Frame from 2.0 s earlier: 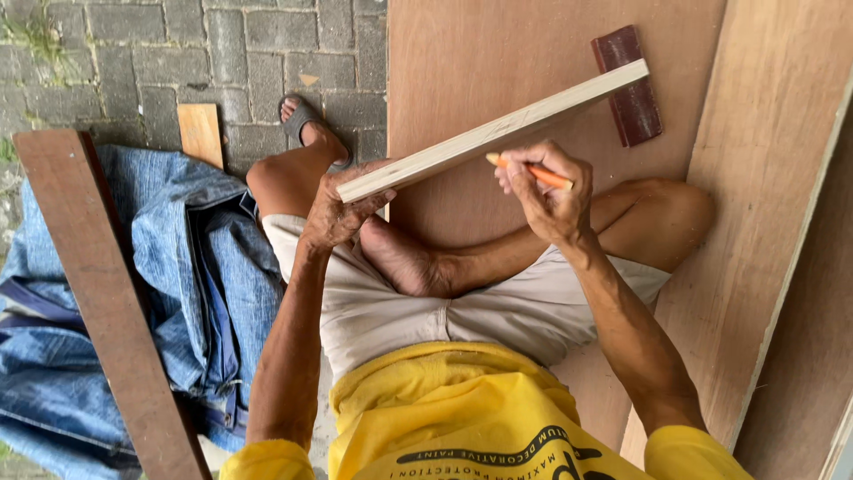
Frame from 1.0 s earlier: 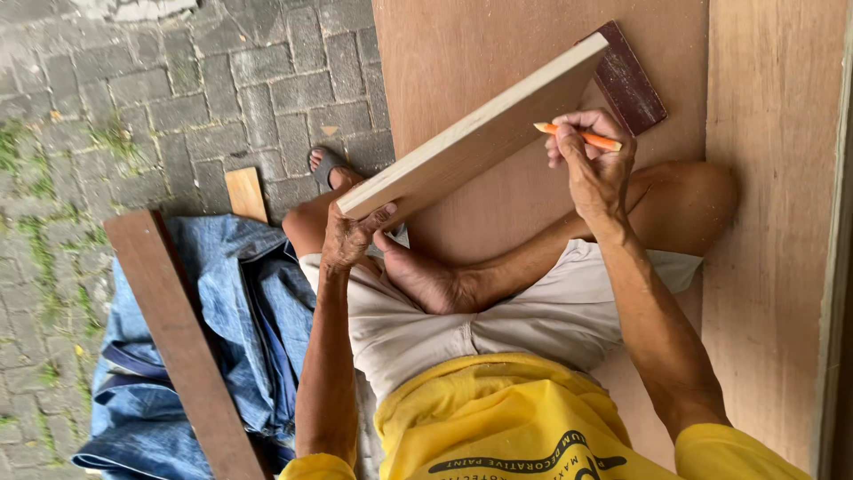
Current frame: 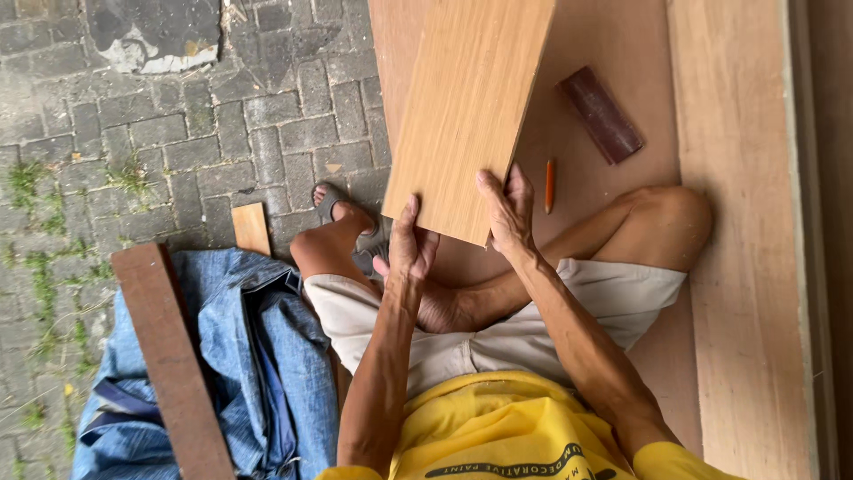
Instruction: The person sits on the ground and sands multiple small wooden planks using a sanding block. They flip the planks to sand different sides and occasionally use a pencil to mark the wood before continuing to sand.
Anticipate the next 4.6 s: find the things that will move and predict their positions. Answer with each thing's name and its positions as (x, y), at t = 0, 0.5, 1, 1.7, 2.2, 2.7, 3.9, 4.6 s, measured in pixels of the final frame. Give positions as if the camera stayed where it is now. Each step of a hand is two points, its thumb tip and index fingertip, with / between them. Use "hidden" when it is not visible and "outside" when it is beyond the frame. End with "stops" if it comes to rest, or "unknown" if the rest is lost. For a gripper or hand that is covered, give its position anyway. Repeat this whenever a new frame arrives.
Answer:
light wooden plank: (467, 107) (473, 85) (488, 36) (460, 27) (481, 17) (473, 22) (472, 55) (475, 45)
maroon sanding block: (601, 116) (601, 116) (584, 100) (504, 102) (493, 12) (498, 111) (489, 45) (497, 97)
left hand: (415, 194)/(409, 188) (509, 224)/(470, 157) (513, 172)/(485, 103) (490, 140)/(468, 86) (511, 156)/(483, 81) (497, 134)/(473, 81) (500, 161)/(471, 94) (506, 158)/(470, 87)
right hand: (477, 171)/(484, 158) (475, 139)/(496, 107) (584, 129)/(595, 86) (466, 135)/(477, 73) (461, 22)/outside (463, 127)/(471, 73) (467, 65)/(462, 6) (465, 115)/(465, 60)

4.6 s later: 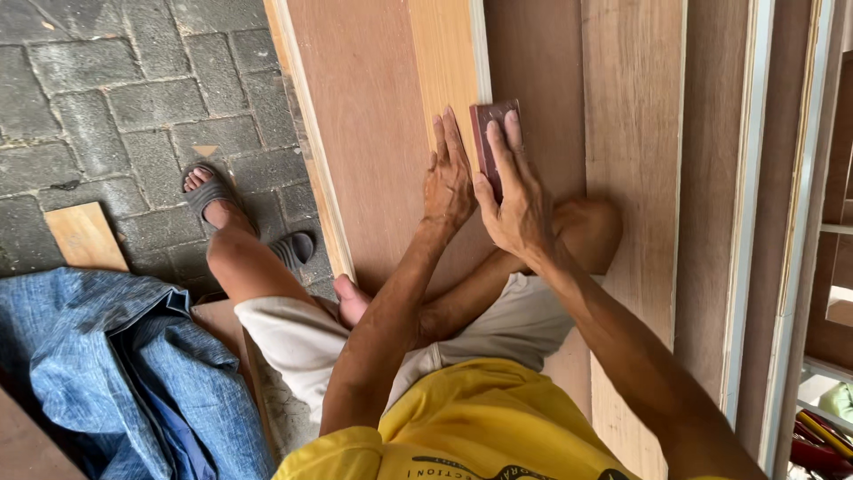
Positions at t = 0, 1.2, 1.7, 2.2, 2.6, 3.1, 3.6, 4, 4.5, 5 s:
light wooden plank: (450, 67) (444, 23) (452, 44) (457, 47) (447, 23) (436, 19) (440, 24) (452, 21) (441, 62) (440, 29)
maroon sanding block: (497, 147) (489, 93) outside outside outside (468, 6) outside outside (484, 135) outside
left hand: (477, 185)/(447, 115) (478, 183)/(449, 111) (474, 189)/(448, 115) (471, 189)/(451, 119) (455, 173)/(446, 105) (465, 175)/(439, 102) (458, 181)/(440, 104) (475, 169)/(448, 103) (466, 162)/(435, 113) (446, 170)/(438, 100)
right hand: (480, 176)/(491, 125) (473, 123)/(483, 63) (462, 5)/outside outside outside (453, 41)/outside (452, 20)/outside outside (458, 156)/(475, 116) outside

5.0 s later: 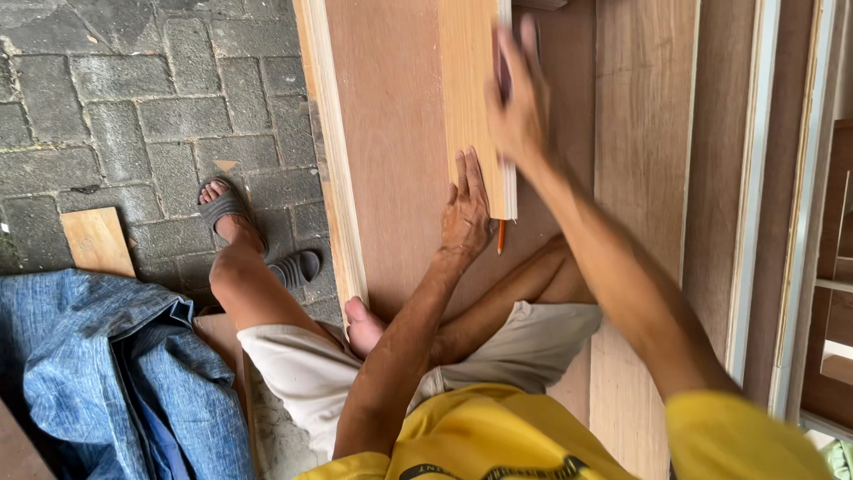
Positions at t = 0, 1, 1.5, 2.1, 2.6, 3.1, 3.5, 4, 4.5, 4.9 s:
light wooden plank: (475, 93) (475, 107) (469, 106) (483, 86) (485, 100) (485, 84) (466, 67) (470, 76) (481, 99) (472, 82)
maroon sanding block: (512, 64) (518, 176) (507, 148) (512, 156) outside outside (498, 76) (503, 89) (506, 1) outside
left hand: (469, 214)/(468, 154) (492, 213)/(470, 156) (483, 209)/(472, 157) (493, 218)/(478, 158) (484, 222)/(473, 157) (474, 217)/(474, 151) (478, 212)/(467, 144) (473, 215)/(466, 149) stops
right hand: (494, 75)/(505, 23) (495, 180)/(510, 137) (485, 155)/(503, 109) (497, 163)/(508, 116) outside outside (484, 86)/(490, 29) (484, 99)/(495, 40) outside (486, 18)/outside

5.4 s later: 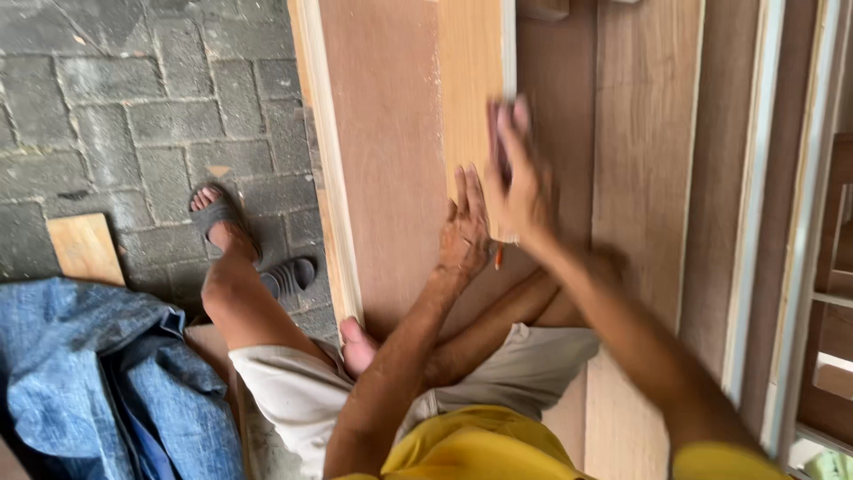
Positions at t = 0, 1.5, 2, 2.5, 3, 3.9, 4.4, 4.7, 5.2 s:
light wooden plank: (475, 100) (478, 118) (479, 105) (493, 123) (555, 167) (728, 267) (548, 263) (524, 245) (513, 238)
maroon sanding block: (507, 140) outside outside (538, 305) (561, 296) (700, 323) (738, 381) (719, 400) (608, 240)
left hand: (471, 222)/(474, 174) (470, 233)/(472, 179) (487, 234)/(473, 162) (497, 239)/(475, 176) (546, 257)/(547, 221) (772, 257)/(718, 211) (604, 129)/(590, 127) (529, 94)/(520, 150) (498, 60)/(511, 118)
right hand: (488, 151)/(504, 105) outside outside (528, 312)/(546, 270) (578, 284)/(559, 256) (742, 328)/(691, 274) (764, 390)/(744, 304) (694, 410)/(749, 337) (576, 261)/(614, 159)

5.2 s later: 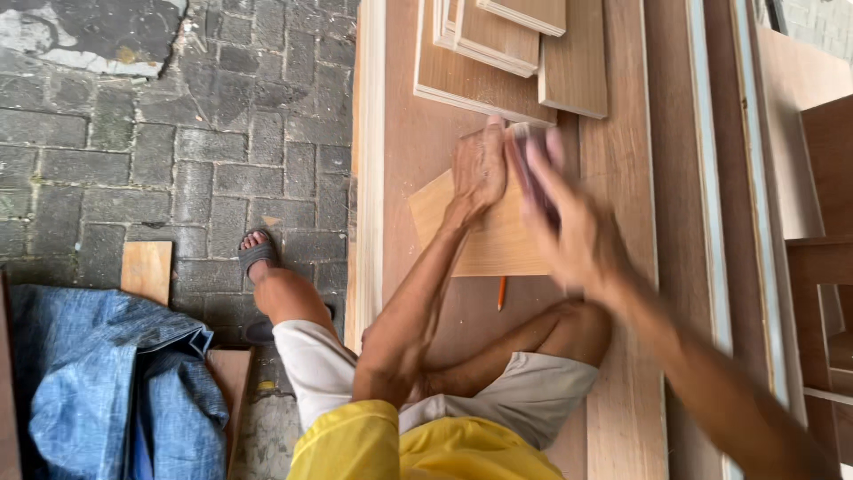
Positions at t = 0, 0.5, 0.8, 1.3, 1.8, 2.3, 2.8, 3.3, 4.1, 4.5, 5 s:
light wooden plank: (496, 224) (496, 213) (505, 218) (511, 218) (512, 210) (508, 213) (513, 211) (514, 206) (517, 214) (521, 206) (525, 202)
maroon sanding block: (536, 184) (568, 246) (526, 110) (527, 97) (531, 88) (536, 123) (554, 157) (573, 204) (552, 97) (557, 102) (574, 136)
left hand: (486, 113)/(495, 150) (500, 112)/(500, 150) (503, 114)/(504, 148) (512, 120)/(519, 140) (511, 113)/(511, 153) (510, 112)/(505, 150) (514, 108)/(517, 153) (526, 104)/(518, 150) (528, 117)/(525, 142) (533, 115)/(531, 142) (543, 109)/(533, 146)
right hand: (522, 200)/(532, 139) (554, 256)/(560, 198) (517, 134)/(529, 77) (521, 112)/(535, 53) (520, 111)/(533, 56) (534, 140)/(537, 84) (543, 174)/(557, 119) (562, 210)/(576, 156) (539, 121)/(553, 69) (550, 128)/(560, 75) (567, 156)/(579, 103)

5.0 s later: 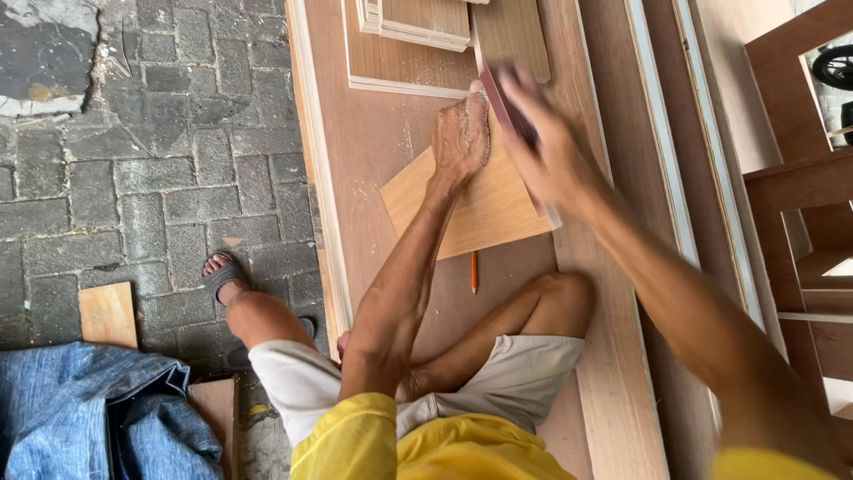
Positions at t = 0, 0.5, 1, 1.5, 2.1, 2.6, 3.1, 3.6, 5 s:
light wooden plank: (477, 189) (473, 190) (482, 199) (476, 276) (440, 306) (429, 336) (502, 240) (443, 213) (462, 208)
maroon sanding block: (510, 115) (530, 172) (614, 313) (546, 318) (490, 315) (477, 305) (575, 285) (590, 314) (543, 232)
left hand: (478, 91)/(476, 130) (464, 88)/(463, 130) (465, 106)/(458, 129) (443, 262)/(424, 235) (418, 295)/(408, 279) (401, 450)/(357, 359) (418, 219)/(415, 218) (401, 147)/(414, 177) (450, 104)/(453, 146)
right hand: (507, 137)/(509, 80) (516, 185)/(521, 132) (603, 327)/(609, 267) (556, 309)/(545, 274) (502, 295)/(477, 284) (475, 277)/(464, 285) (545, 297)/(595, 238) (578, 317)/(605, 266) (529, 253)/(530, 193)

